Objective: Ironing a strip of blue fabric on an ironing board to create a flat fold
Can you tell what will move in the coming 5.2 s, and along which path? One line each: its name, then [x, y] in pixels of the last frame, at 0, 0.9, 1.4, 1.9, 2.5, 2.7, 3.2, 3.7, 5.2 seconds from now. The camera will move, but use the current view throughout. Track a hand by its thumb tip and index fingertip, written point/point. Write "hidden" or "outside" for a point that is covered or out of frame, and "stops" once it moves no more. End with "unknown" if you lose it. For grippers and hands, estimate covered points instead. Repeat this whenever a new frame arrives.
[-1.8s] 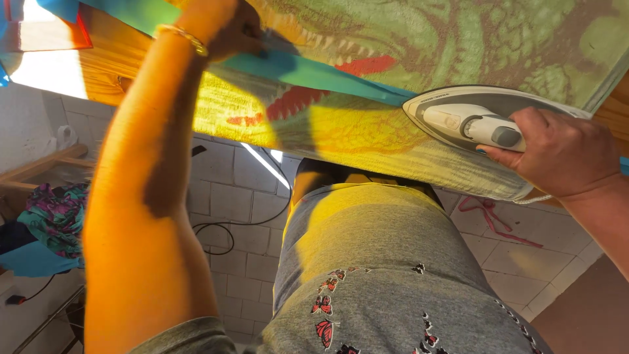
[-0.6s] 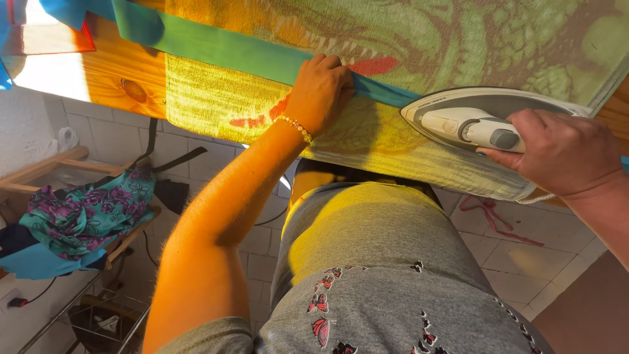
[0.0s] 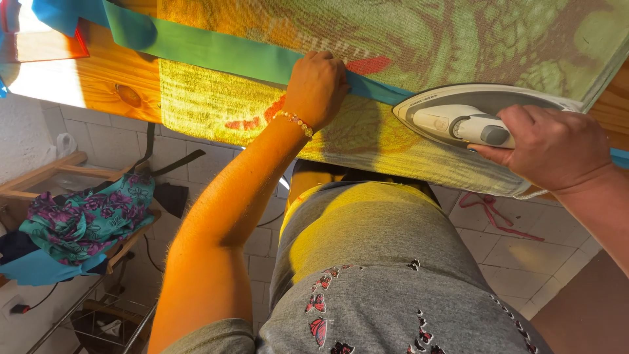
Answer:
white and grey iron: [484, 123] [474, 121] [471, 118] [495, 128] [486, 121] [472, 116] [447, 108] [440, 106] [428, 105]
long blue fabric strip: [354, 84] [360, 89] [354, 85] [361, 88] [360, 90] [358, 88] [346, 86] [275, 69] [232, 49]
left hand: [345, 87]/[335, 86] [352, 83]/[365, 74] [348, 80]/[351, 78] [350, 90]/[361, 79] [349, 85]/[356, 77] [347, 85]/[355, 78] [344, 80]/[350, 72] [247, 56]/[244, 41] [297, 74]/[292, 71]
right hand: [479, 147]/[515, 129] [467, 139]/[505, 125] [469, 141]/[498, 119] [490, 151]/[526, 134] [479, 147]/[514, 123] [465, 139]/[502, 118] [440, 132]/[475, 109] [439, 129]/[472, 105] [424, 129]/[459, 107]

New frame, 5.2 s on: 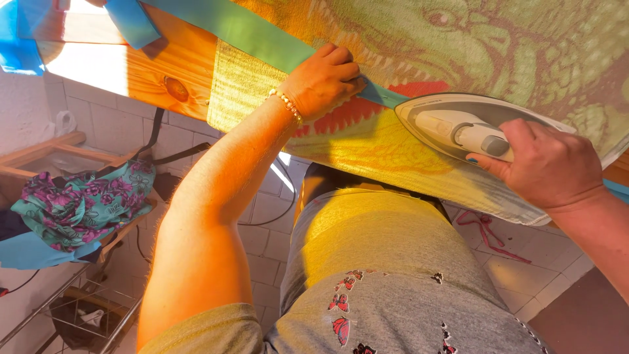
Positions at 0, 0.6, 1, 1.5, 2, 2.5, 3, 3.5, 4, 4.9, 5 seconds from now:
white and grey iron: [484, 133] [457, 120] [453, 121] [454, 123] [449, 120] [436, 116] [438, 117] [451, 134] [449, 132] [429, 114] [429, 112]
long blue fabric strip: [300, 56] [287, 52] [271, 47] [258, 39] [259, 40] [258, 39] [256, 41] [271, 55] [269, 47] [250, 35] [248, 33]
left hand: [361, 88]/[356, 85] [356, 91]/[350, 86] [338, 83]/[332, 83] [325, 75]/[319, 76] [320, 71]/[317, 74] [319, 70]/[317, 74] [333, 79]/[346, 62] [351, 76]/[356, 81] [347, 76]/[347, 75] [324, 76]/[311, 75] [323, 74]/[311, 71]
right hand: [476, 156]/[515, 139] [447, 143]/[486, 128] [446, 143]/[483, 124] [450, 148]/[484, 127] [440, 140]/[478, 125] [424, 133]/[463, 123] [424, 140]/[464, 125] [434, 151]/[478, 139] [437, 149]/[478, 139] [421, 132]/[459, 121] [421, 132]/[460, 121]

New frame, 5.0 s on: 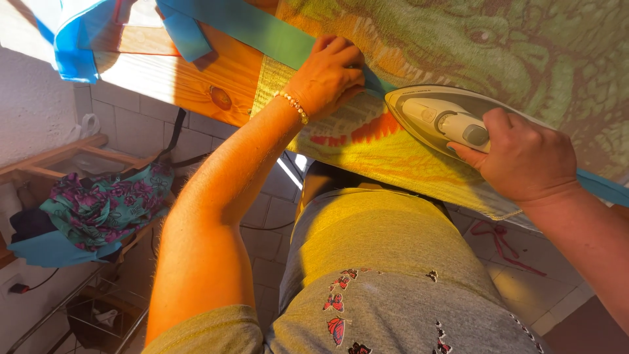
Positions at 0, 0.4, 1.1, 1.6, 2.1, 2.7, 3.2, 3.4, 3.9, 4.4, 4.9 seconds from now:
white and grey iron: [469, 127] [467, 131] [458, 123] [458, 125] [453, 116] [438, 110] [445, 112] [450, 113] [445, 114] [440, 115] [426, 109]
long blue fabric strip: [300, 49] [293, 47] [292, 46] [345, 72] [349, 71] [337, 67] [298, 55] [288, 49] [248, 23] [313, 56] [312, 55]
left hand: [369, 88]/[357, 86] [361, 83]/[349, 77] [359, 73]/[360, 67] [335, 63]/[331, 65] [329, 63]/[338, 58] [325, 73]/[333, 45] [218, 20]/outside unknown
right hand: [459, 145]/[501, 136] [458, 148]/[497, 137] [444, 140]/[483, 127] [445, 140]/[484, 129] [438, 138]/[475, 118] [422, 125]/[462, 109] [426, 125]/[467, 110] [430, 126]/[467, 107] [423, 127]/[461, 107] [420, 127]/[453, 103] [401, 119]/[435, 97]

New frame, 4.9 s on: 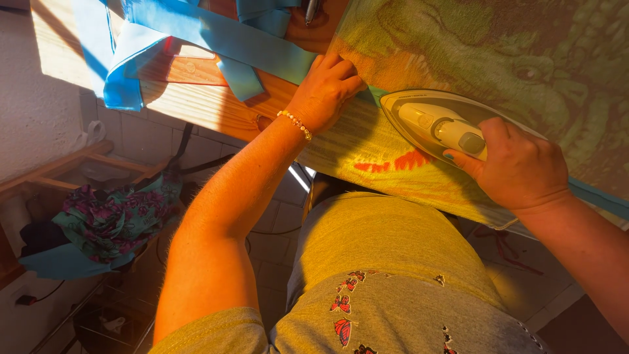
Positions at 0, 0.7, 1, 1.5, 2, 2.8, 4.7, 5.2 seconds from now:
white and grey iron: [462, 135] [462, 138] [474, 143] [556, 169] [595, 155] outside outside [626, 121]
long blue fabric strip: [371, 93] [370, 93] [374, 96] [422, 120] [479, 141] [515, 165] [525, 161] [514, 157]
left hand: [357, 85]/[361, 89] [357, 85]/[359, 85] [360, 85]/[362, 85] [366, 92]/[366, 91] [377, 103]/[374, 98] [356, 99]/[367, 77] [448, 142]/[455, 129] [357, 130]/[363, 89]
right hand: [453, 154]/[491, 136] [451, 156]/[493, 143] [462, 159]/[505, 148] [546, 174]/[589, 163] unknown

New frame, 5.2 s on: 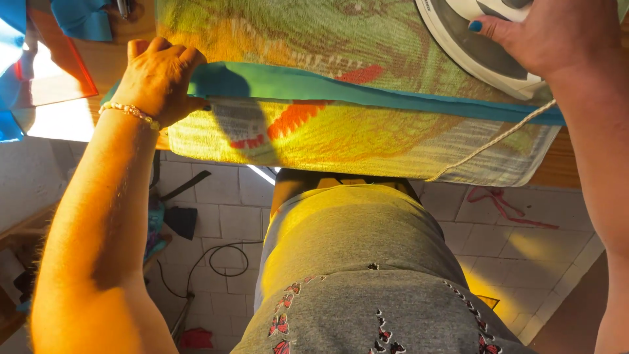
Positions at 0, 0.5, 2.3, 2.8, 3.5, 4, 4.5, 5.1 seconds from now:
white and grey iron: [493, 32] [483, 33] [483, 33] [483, 33] [594, 116] [522, 165] [520, 171] [501, 153]
long blue fabric strip: [374, 97] [370, 102] [415, 97] [421, 99] [406, 100] [411, 103] [409, 101] [401, 99]
left hand: [210, 108]/[198, 66] [203, 82]/[196, 75] [150, 67]/[152, 69] [300, 77]/[298, 49] [469, 128]/[490, 96] [478, 116]/[469, 116] [481, 106]/[472, 110] [469, 109]/[461, 111]

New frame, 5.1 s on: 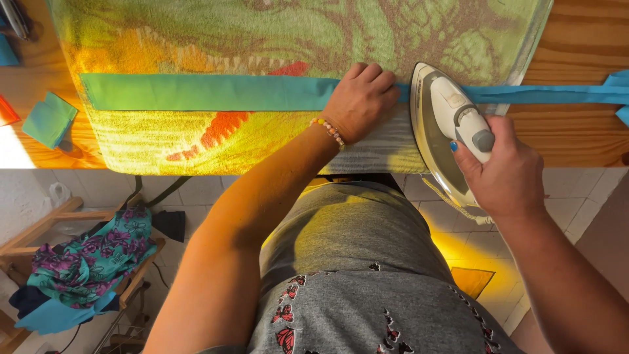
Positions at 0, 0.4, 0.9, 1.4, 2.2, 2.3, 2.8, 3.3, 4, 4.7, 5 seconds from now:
white and grey iron: [454, 133] [442, 121] [428, 117] [428, 119] [430, 119] [429, 118] [426, 120] [426, 122] [403, 122] [371, 120] [373, 116]
long blue fabric strip: [322, 93] [371, 92] [356, 91] [327, 91] [313, 93] [317, 92] [325, 90] [332, 93] [317, 94] [296, 94] [289, 92]
left hand: [394, 97]/[386, 99] [363, 93]/[361, 96] [339, 92]/[341, 88] [158, 108]/[159, 78] [300, 107]/[293, 95] [307, 106]/[296, 101] [299, 96]/[289, 91] [311, 102]/[327, 85] [298, 99]/[297, 93] [283, 103]/[288, 83] [194, 96]/[184, 69]
right hand: [459, 147]/[486, 126] [444, 132]/[472, 113] [426, 129]/[454, 114] [425, 130]/[452, 115] [426, 132]/[450, 114] [425, 131]/[449, 113] [422, 131]/[448, 114] [423, 133]/[450, 115] [395, 133]/[420, 115] [362, 134]/[381, 108] [363, 136]/[382, 107]

